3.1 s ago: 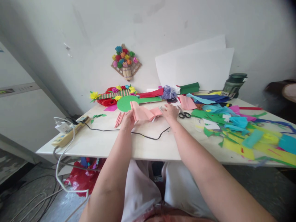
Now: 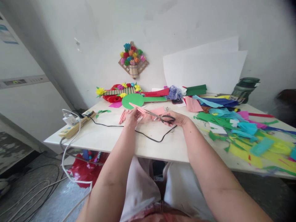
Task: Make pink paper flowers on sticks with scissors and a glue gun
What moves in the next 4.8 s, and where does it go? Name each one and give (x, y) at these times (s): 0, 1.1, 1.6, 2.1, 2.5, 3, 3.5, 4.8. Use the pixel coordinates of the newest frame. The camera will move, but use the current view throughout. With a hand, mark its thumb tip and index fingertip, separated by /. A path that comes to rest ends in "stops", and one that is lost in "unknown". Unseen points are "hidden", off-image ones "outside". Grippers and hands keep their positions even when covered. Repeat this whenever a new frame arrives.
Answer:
right hand: (161, 119)/(157, 121) (154, 120)/(154, 122) stops

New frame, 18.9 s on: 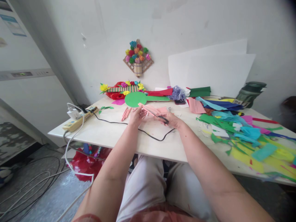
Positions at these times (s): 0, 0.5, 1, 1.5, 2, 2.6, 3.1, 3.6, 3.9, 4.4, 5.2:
right hand: (156, 118)/(155, 119) (155, 118)/(154, 119) (155, 119)/(155, 119) (155, 118)/(154, 119) (155, 117)/(154, 119) (155, 117)/(155, 119) (154, 120)/(158, 114) (155, 119)/(153, 117) (154, 120)/(155, 121) stops

